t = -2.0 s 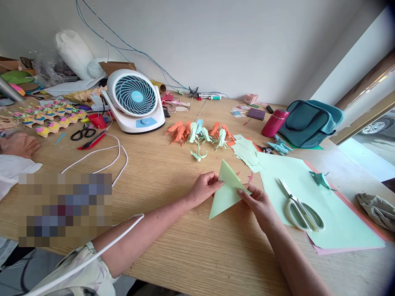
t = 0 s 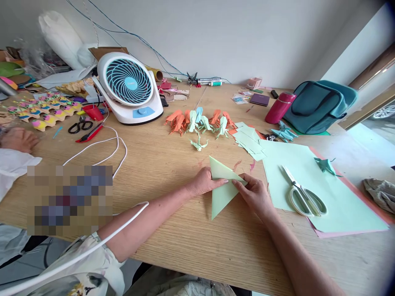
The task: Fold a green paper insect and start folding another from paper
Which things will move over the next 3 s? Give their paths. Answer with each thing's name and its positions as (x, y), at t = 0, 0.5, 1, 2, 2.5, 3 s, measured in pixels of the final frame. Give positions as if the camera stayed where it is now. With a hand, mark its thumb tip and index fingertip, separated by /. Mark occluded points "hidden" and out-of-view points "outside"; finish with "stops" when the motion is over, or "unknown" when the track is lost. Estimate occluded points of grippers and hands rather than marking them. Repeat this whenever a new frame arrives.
left hand: (229, 182)/(229, 178) (226, 178)/(228, 174) (226, 180)/(227, 178) (224, 179)/(226, 175) (221, 177)/(224, 173) (221, 175)/(220, 173)
right hand: (231, 181)/(234, 186) (241, 175)/(240, 182) (247, 172)/(244, 182) (245, 174)/(245, 187) (245, 175)/(241, 181) (240, 177)/(239, 187)

